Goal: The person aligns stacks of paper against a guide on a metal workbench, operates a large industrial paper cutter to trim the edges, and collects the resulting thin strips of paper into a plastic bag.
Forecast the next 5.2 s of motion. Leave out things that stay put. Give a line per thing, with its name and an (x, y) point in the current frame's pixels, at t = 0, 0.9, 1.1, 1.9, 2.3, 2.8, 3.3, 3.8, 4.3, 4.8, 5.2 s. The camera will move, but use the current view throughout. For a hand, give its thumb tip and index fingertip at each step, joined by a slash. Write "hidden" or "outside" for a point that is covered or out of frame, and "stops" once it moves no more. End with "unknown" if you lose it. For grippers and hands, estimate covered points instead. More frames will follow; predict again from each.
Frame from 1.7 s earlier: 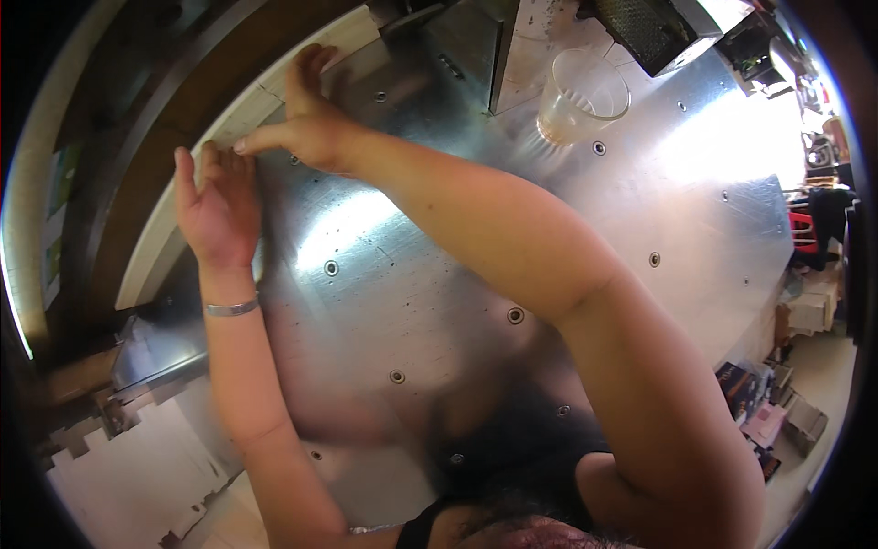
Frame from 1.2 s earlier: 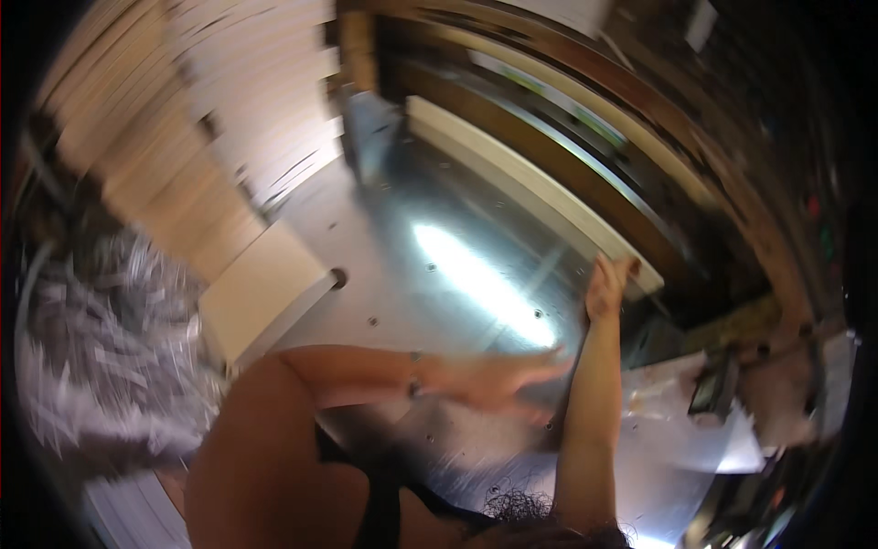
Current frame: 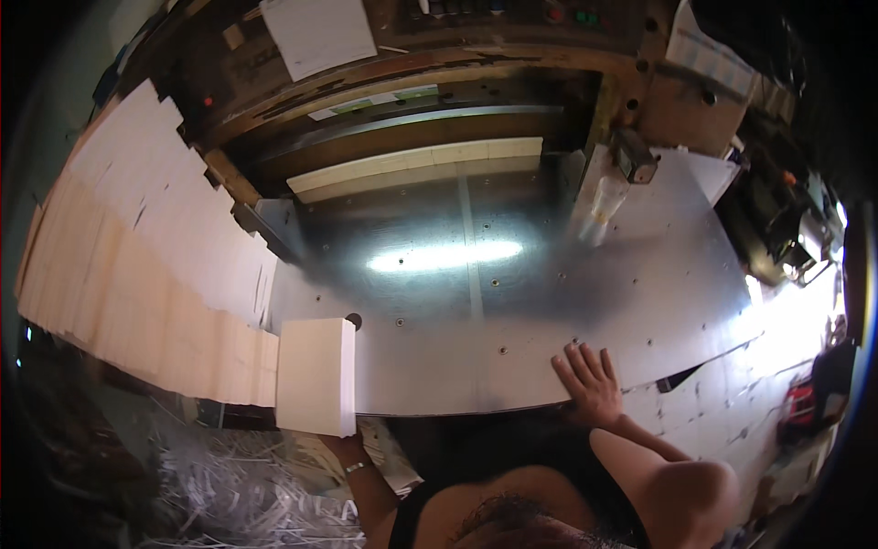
left hand: (314, 413)/(321, 398) (306, 418)/(313, 402) (305, 419)/(314, 403) (314, 418)/(317, 403) (308, 417)/(315, 401) (328, 426)/(338, 412) (341, 453)/(352, 435) (348, 458)/(356, 439) (362, 457)/(371, 440) (434, 444)/(426, 436) (465, 402)/(449, 388)
right hand: (560, 409)/(559, 359) (552, 417)/(552, 365) (555, 416)/(555, 365) (555, 416)/(556, 365) (556, 414)/(556, 365) (602, 419)/(590, 402) (620, 417)/(621, 399) (619, 409)/(620, 396) (629, 404)/(631, 398) (639, 404)/(640, 406) (640, 399)/(642, 406)

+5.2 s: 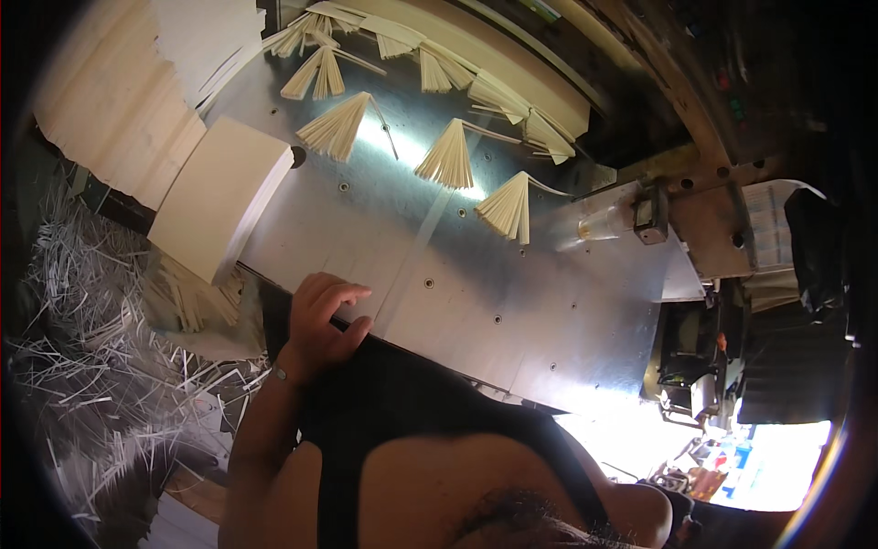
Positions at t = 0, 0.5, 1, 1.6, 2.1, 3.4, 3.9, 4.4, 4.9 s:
bundle of cream paper strips: (508, 209) (508, 209) (524, 150) (534, 171) (485, 275) (491, 164) (495, 177) (494, 165) (472, 193)
left hand: (371, 315)/(363, 290) (381, 306)/(373, 290) (376, 308)/(369, 298) (390, 291)/(381, 263) (467, 210)/(466, 181) (402, 262)/(390, 214) (401, 253)/(388, 218) (397, 262)/(371, 262) (399, 270)/(369, 275)
right hand: (525, 409)/(518, 415) (515, 222)/(543, 200) (542, 154)/(547, 122) (530, 187)/(547, 180) (485, 294)/(506, 263) (482, 187)/(513, 155) (318, 160)/(339, 111) (432, 206)/(444, 179) (424, 74)/(457, 47)

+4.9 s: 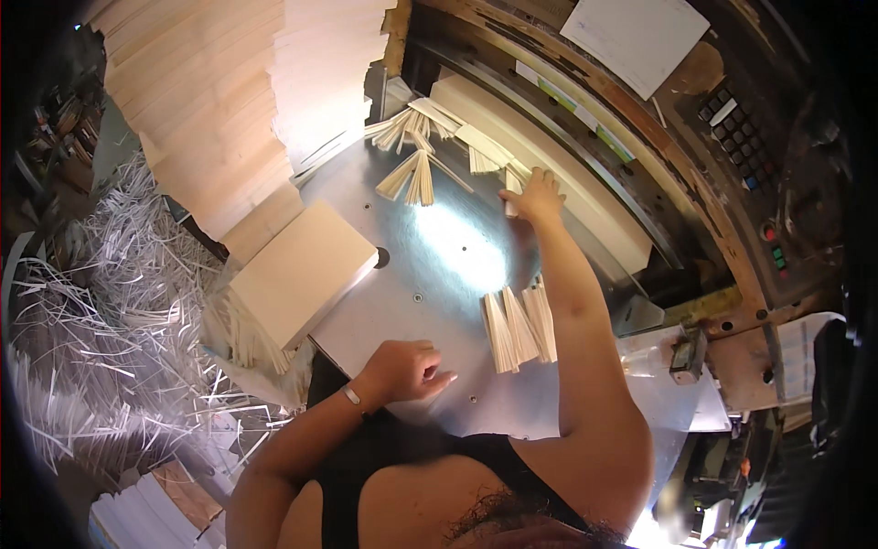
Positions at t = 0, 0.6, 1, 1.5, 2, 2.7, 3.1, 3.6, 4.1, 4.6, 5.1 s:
bundle of cream paper strips: (521, 327) (521, 327) (521, 327) (521, 327) (521, 327) (521, 327) (521, 327) (521, 327) (521, 327) (521, 327) (555, 312)
left hand: (451, 378)/(423, 375) (453, 363)/(430, 363) (429, 375)/(430, 328) (429, 374)/(427, 326) (426, 372)/(425, 330) (419, 369)/(421, 330) (425, 369)/(424, 330) (424, 373)/(425, 339) (420, 376)/(424, 345) (416, 375)/(419, 344) (414, 355)/(416, 327)
right hand: (506, 193)/(539, 170) (598, 285)/(610, 276) (519, 246)/(540, 219) (397, 198)/(413, 183) (479, 164)/(489, 151) (604, 268)/(605, 260) (550, 234)/(568, 213) (378, 147)/(382, 132) (422, 128)/(445, 110) (480, 165)/(475, 158) (570, 277)/(585, 267)

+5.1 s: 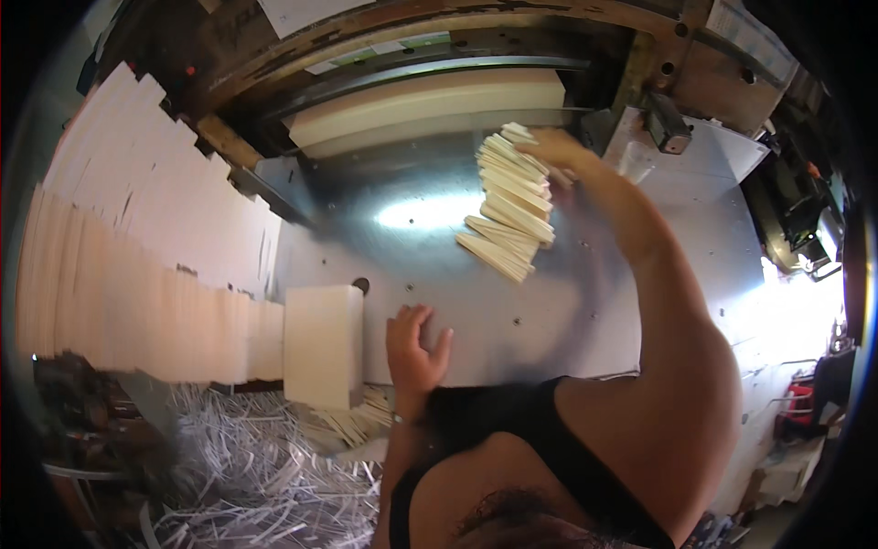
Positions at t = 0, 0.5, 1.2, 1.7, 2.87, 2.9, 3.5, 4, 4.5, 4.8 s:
bundle of cream paper strips: (510, 203) (436, 391) (381, 491) (345, 430) (370, 418) (372, 416) (383, 411) (389, 406) (391, 400) (394, 399)
translucent plastic bag: (343, 428) (343, 428) (343, 428) (343, 428) (348, 411) (350, 408) (343, 414) (346, 413) (331, 427) (337, 431)
left hand: (447, 332)/(428, 311) (462, 372)/(396, 383) (389, 452)/(397, 417) (342, 417)/(351, 399) (314, 439)/(312, 442) (312, 440)/(313, 442) (303, 430)/(303, 429) (311, 429)/(321, 422) (282, 433)/(283, 432) (334, 434)/(327, 428)
right hand: (518, 157)/(525, 137) (484, 272)/(482, 214) (438, 466)/(373, 445) (483, 423)/(439, 401) (390, 412)/(385, 400) stops

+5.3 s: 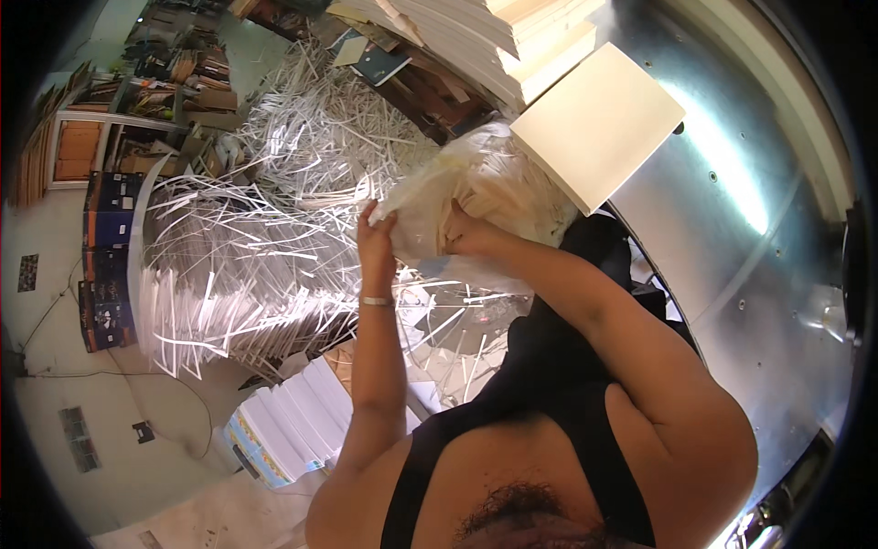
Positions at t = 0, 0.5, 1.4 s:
bundle of cream paper strips: (460, 213) (488, 213) (522, 225)
translucent plastic bag: (473, 206) (481, 213) (505, 222)
left hand: (392, 216)/(376, 201) (403, 265)/(392, 264) (472, 283)/(471, 278)
right hand: (450, 252)/(457, 206) (558, 179)/(571, 173) (569, 194)/(568, 191)

